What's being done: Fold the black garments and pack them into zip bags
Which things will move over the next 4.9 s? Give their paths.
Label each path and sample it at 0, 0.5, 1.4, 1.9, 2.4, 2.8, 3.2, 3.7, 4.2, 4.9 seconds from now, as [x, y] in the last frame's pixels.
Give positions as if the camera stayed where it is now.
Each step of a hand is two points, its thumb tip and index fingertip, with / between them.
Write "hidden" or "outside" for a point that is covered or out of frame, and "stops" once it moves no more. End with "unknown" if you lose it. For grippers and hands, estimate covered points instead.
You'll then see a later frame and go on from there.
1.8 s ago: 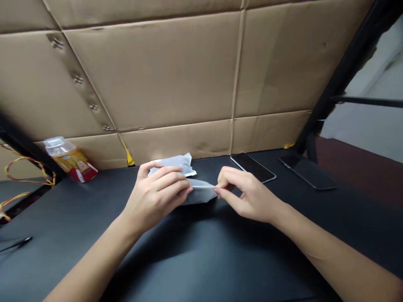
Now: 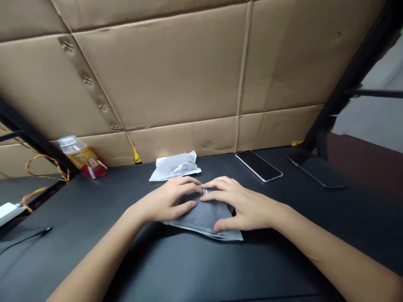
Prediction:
large frosted zip bag: [203, 218] [207, 218] [199, 190] [205, 186] [207, 187] [178, 166] [169, 171] [169, 171] [185, 180] [208, 176]
left hand: [194, 203]/[205, 196] [207, 252]/[215, 190] [193, 212]/[203, 196] [196, 190]/[206, 183] [195, 190]/[204, 172] [175, 173]/[177, 158] [213, 212]/[222, 199] [206, 202]/[213, 192] [197, 188]/[204, 185] [206, 194]/[204, 188]
right hand: [216, 231]/[201, 201] [218, 239]/[200, 199] [219, 214]/[205, 200] [225, 186]/[209, 181] [224, 184]/[217, 181] [221, 188]/[216, 183] [212, 207]/[208, 184] [213, 206]/[210, 184] [216, 199]/[207, 179] [218, 197]/[210, 192]

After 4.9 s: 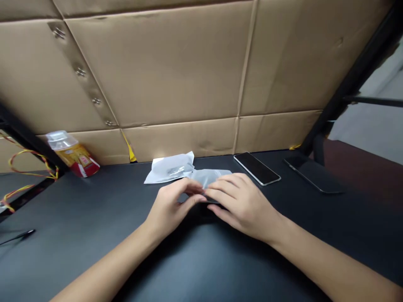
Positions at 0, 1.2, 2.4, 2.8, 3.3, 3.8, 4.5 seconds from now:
large frosted zip bag: [207, 179] [208, 181] [208, 184] [205, 189] [186, 205] [106, 215] [106, 215]
black garment with white lettering: hidden hidden [215, 197] [215, 200] hidden hidden [208, 200]
left hand: [204, 198]/[202, 191] [184, 180]/[187, 187] [202, 205]/[208, 186] [201, 204]/[207, 181] [179, 227]/[177, 207] [186, 228]/[193, 206] [192, 203]/[208, 203]
right hand: [215, 201]/[207, 196] [230, 181]/[229, 183] [227, 194]/[220, 191] [227, 190]/[221, 192] unknown

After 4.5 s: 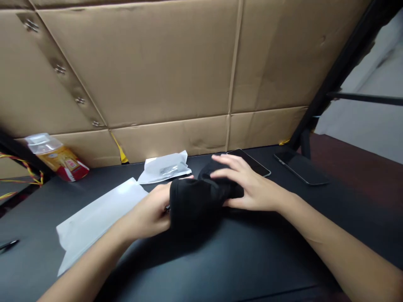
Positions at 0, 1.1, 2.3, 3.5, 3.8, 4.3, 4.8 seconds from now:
small frosted zip bag with label: [165, 167] [165, 167] [175, 163] [178, 170] [175, 172] [115, 196] [89, 202]
black garment with white lettering: [200, 199] [207, 242] [213, 239] stops
thin plain black garment: hidden hidden hidden [191, 173] [197, 154] [204, 188] [213, 235]
right hand: [226, 197]/[217, 179] [258, 271]/[241, 261] [213, 177]/[206, 171] [197, 171]/[191, 172] [222, 147]/[216, 145] unknown

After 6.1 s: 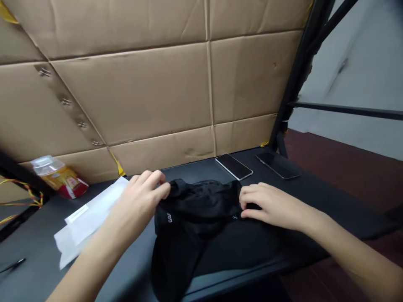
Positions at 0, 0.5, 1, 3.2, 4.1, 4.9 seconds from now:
thin plain black garment: [201, 204] [206, 196] [212, 204] [218, 239] [203, 145] [211, 251]
left hand: [148, 191]/[162, 197] [168, 215]/[177, 215] [180, 209]/[189, 189] [139, 218]/[147, 226] [173, 196]/[177, 194] [178, 197]/[180, 194]
right hand: [241, 213]/[245, 212] [241, 171]/[236, 175] [244, 176]/[239, 180] outside/[289, 286] [200, 99]/[207, 102] [217, 201]/[216, 195]

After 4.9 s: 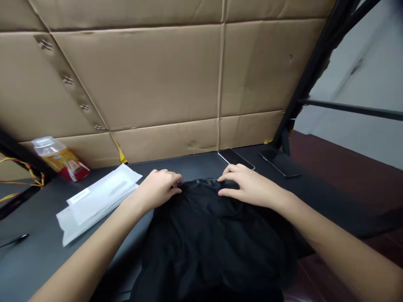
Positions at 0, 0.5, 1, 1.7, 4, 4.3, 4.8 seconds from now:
thin plain black garment: [211, 239] [202, 230] [201, 220] [192, 217] [198, 208] [215, 205] [217, 208]
left hand: [180, 187]/[182, 185] [173, 183]/[173, 185] [183, 204]/[191, 185] [172, 181]/[174, 177] [145, 203]/[156, 194] [198, 196]/[201, 192] [201, 195]/[209, 193]
right hand: [219, 193]/[218, 187] [219, 171]/[217, 164] [233, 188]/[233, 181] [215, 172]/[208, 174] [243, 175]/[243, 178] [235, 183]/[242, 184] [237, 189]/[242, 192]

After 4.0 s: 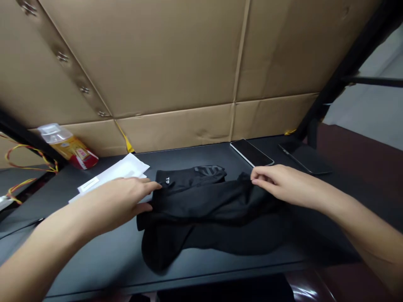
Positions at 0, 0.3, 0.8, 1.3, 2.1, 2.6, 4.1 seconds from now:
thin plain black garment: [208, 204] [227, 201] [229, 205] [188, 202] [198, 191] [211, 199] [211, 199]
left hand: [152, 196]/[163, 187] [209, 192]/[212, 187] [212, 191]/[221, 189] [171, 171]/[182, 173] [178, 174]/[189, 174] [180, 183]/[186, 182] unknown
right hand: [265, 172]/[264, 175] [253, 181]/[261, 181] [255, 187]/[262, 191] [206, 187]/[198, 179] [203, 206]/[209, 200] [229, 140]/[232, 149] [222, 163]/[218, 163]

